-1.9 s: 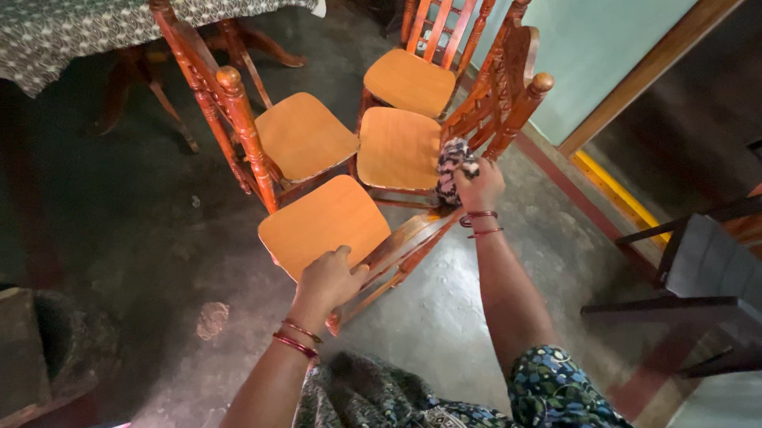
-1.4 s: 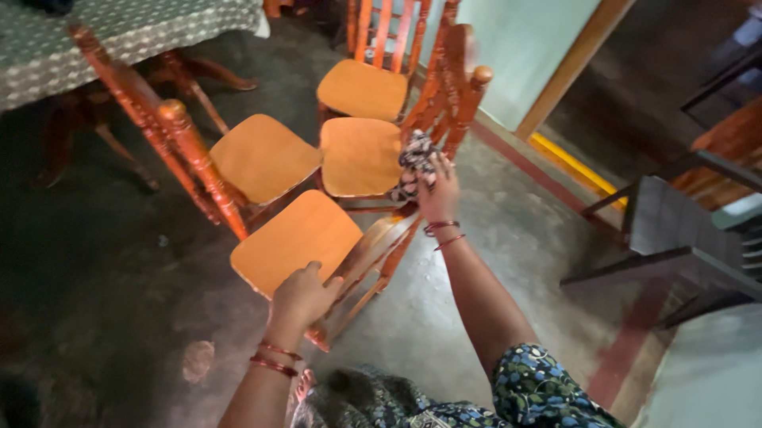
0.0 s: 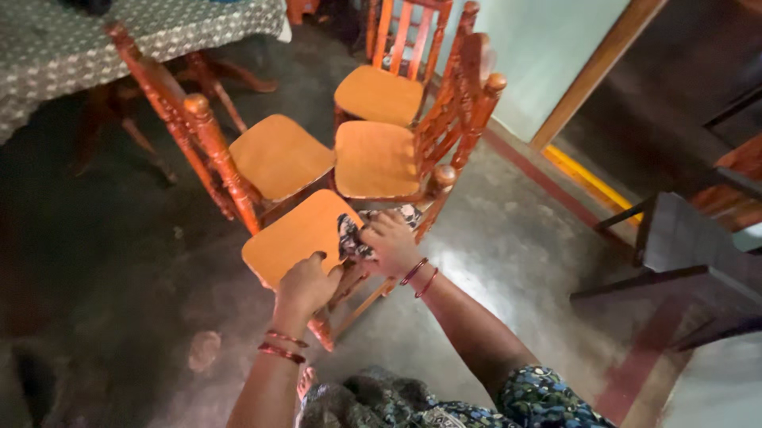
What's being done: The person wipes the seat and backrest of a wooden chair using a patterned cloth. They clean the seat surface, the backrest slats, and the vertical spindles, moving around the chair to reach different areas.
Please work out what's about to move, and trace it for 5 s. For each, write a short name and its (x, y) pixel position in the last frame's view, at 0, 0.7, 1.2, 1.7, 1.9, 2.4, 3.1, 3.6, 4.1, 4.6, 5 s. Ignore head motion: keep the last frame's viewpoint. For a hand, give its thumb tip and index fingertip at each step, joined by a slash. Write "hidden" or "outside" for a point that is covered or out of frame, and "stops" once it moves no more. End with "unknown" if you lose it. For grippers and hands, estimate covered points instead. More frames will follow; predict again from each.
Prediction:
black and pink patterned cloth: (363, 232) (390, 217) (369, 244) (395, 219) (407, 216) (425, 214) (299, 149) (334, 126) (284, 173) (353, 161) (314, 165)
wooden chair with orange seat: (339, 256) (338, 265) (333, 266) (340, 265) (347, 262) (347, 258) (299, 222) (278, 202) (284, 188) (278, 193) (278, 192)
left hand: (338, 269)/(322, 259) (331, 257)/(321, 256) (330, 254)/(321, 262) (316, 259)/(313, 262) (334, 299)/(307, 286) (349, 298)/(323, 287) (233, 193)/(218, 183) (221, 165)/(207, 157) (234, 155)/(224, 133) (241, 155)/(224, 137) (243, 154)/(225, 135)
right hand: (356, 260)/(361, 238) (401, 231)/(391, 208) (344, 287)/(347, 278) (403, 217)/(402, 207) (415, 211)/(414, 202) (432, 207)/(432, 200) (267, 175)/(271, 145) (322, 140)/(333, 116) (265, 203)/(261, 184) (341, 179)/(346, 166) (296, 191)/(298, 172)

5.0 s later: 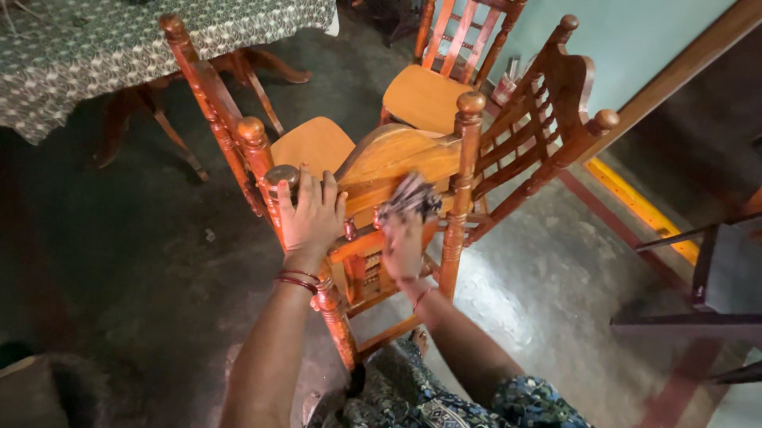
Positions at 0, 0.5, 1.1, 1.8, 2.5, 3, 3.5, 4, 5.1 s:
black and pink patterned cloth: (410, 200) (443, 174) (356, 247) (353, 261) (367, 205) (363, 161) (441, 132) (476, 131) (462, 225)
wooden chair with orange seat: (381, 238) (382, 232) (381, 232) (376, 231) (374, 230) (374, 235) (377, 229) (382, 227) (391, 218)
right hand: (388, 228)/(393, 208) (430, 193)/(446, 172) (358, 278)/(343, 259) (348, 290)/(336, 272) (347, 227)/(344, 204) (345, 194)/(353, 166) (427, 148)/(433, 124) (470, 143)/(480, 121) (452, 227)/(460, 217)

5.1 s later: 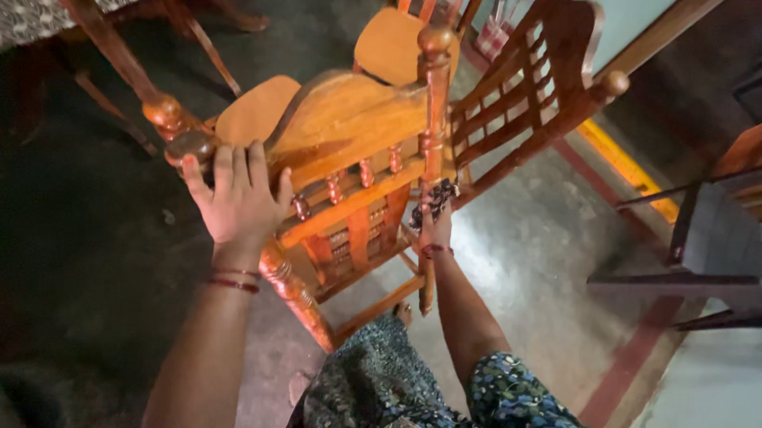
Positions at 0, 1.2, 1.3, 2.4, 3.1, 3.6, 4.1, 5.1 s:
black and pink patterned cloth: (435, 200) (350, 232) (339, 234) (377, 224) (355, 267) (342, 280) (369, 270) (388, 244)
wooden chair with orange seat: (351, 204) (347, 206) (342, 207) (334, 211) (330, 215) (331, 213) (344, 196) (351, 195)
right hand: (424, 203)/(432, 191) (338, 250)/(337, 228) (337, 243)/(333, 227) (374, 234)/(375, 223) (351, 270)/(357, 255) (338, 298)/(326, 289) (377, 279)/(363, 267) (383, 249)/(384, 239)

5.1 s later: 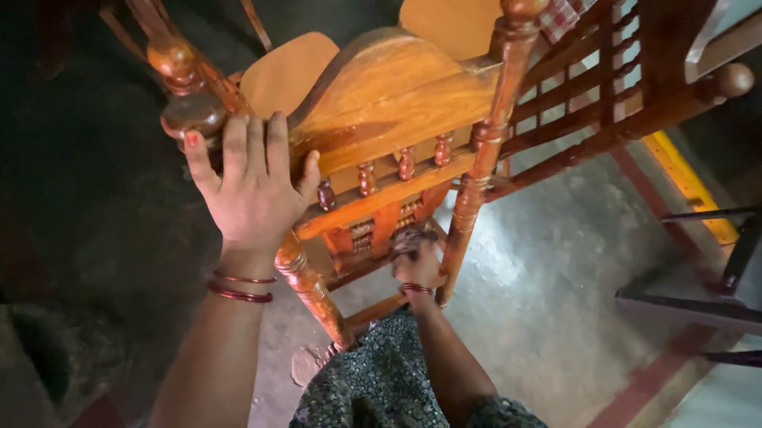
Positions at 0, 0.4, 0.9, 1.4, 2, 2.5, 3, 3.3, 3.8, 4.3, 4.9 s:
black and pink patterned cloth: (410, 244) (423, 217) (507, 164) (467, 199) (490, 195) (470, 154) (467, 195) (413, 181) (448, 118) (260, 247) (276, 280)
wooden chair with orange seat: (381, 200) (385, 193) (390, 194) (399, 186) (378, 209) (369, 221) (357, 239) (354, 257) (354, 275) (332, 290) (334, 259)
left hand: (302, 152)/(272, 123) (301, 147)/(270, 118) (301, 149)/(271, 129) (298, 152)/(277, 124) (293, 162)/(260, 138) (288, 169)/(254, 142) (292, 184)/(258, 155) (298, 197)/(269, 161) (294, 218)/(265, 184) (159, 206)/(140, 156) (241, 202)/(204, 163)
right hand: (404, 248)/(406, 237) (408, 221)/(420, 209) (479, 186)/(510, 161) (457, 198)/(490, 179) (501, 184)/(499, 180) (458, 142)/(480, 120) (472, 194)/(489, 171) (340, 183)/(369, 124) (441, 126)/(460, 88) (221, 207)/(231, 185) (277, 329)/(250, 300)

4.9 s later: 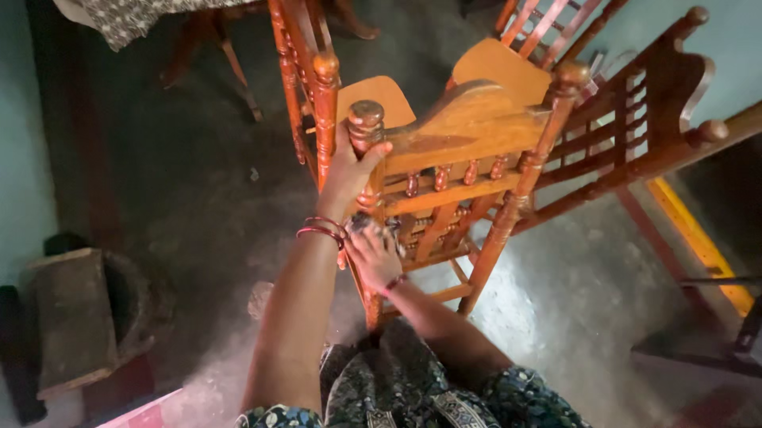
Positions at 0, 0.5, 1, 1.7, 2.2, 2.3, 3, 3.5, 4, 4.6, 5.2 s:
black and pink patterned cloth: (367, 231) (375, 235) (392, 252) (430, 281) (414, 292) (395, 306) (406, 145) (530, 144) (519, 71) (580, 90) (558, 75)
wooden chair with orange seat: (435, 200) (442, 203) (446, 194) (459, 178) (461, 179) (460, 178) (443, 179) (442, 185) (454, 177) stops
left hand: (386, 147)/(361, 123) (393, 162)/(368, 135) (393, 166)/(358, 142) (392, 152)/(356, 137) (395, 156)/(362, 139) (394, 154)/(361, 134) (382, 172)/(358, 152) (395, 163)/(359, 127) (441, 137)/(424, 89) (439, 139)/(420, 95) (440, 142)/(421, 97)
right hand: (359, 271)/(347, 241) (380, 232)/(385, 208) (366, 279)/(391, 256) (429, 294)/(423, 285) (415, 291)/(414, 284) (396, 291)/(396, 285) (383, 172)/(392, 144) (525, 143)/(550, 128) (496, 101)/(509, 75) (560, 107)/(583, 83) (562, 64)/(584, 51)

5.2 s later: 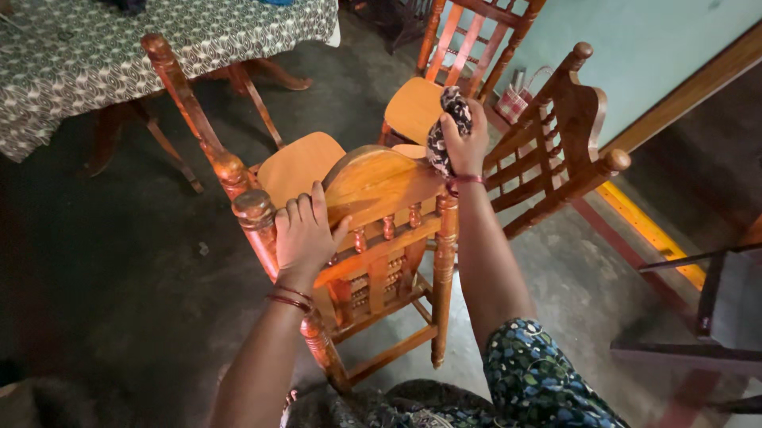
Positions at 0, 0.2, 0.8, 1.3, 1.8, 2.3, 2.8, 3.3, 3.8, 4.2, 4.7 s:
black and pink patterned cloth: (446, 128) (444, 151) (431, 218) (403, 237) (350, 252) (387, 269) (350, 333) (374, 297) (401, 296) (403, 280) (400, 294)
wooden chair with orange seat: (371, 250) (369, 253) (370, 254) (362, 264) (369, 256) (370, 264) (373, 264) (373, 264) (378, 262) (382, 260) (388, 250)
left hand: (347, 219)/(314, 183) (345, 221)/(312, 185) (347, 220)/(312, 180) (345, 221)/(313, 184) (349, 222)/(316, 183) (349, 247)/(324, 189) (356, 256)/(346, 199) (345, 243)/(347, 201) (339, 239)/(343, 197) (343, 238)/(341, 195) (345, 231)/(334, 189)
right hand: (446, 118)/(463, 103) (450, 143)/(470, 123) (403, 227)/(433, 216) (396, 234)/(413, 215) (321, 284)/(331, 258) (375, 284)/(392, 262) (349, 338)/(353, 325) (363, 312)/(369, 293) (404, 305)/(417, 287) (390, 291)/(404, 279) (389, 307)/(401, 287)

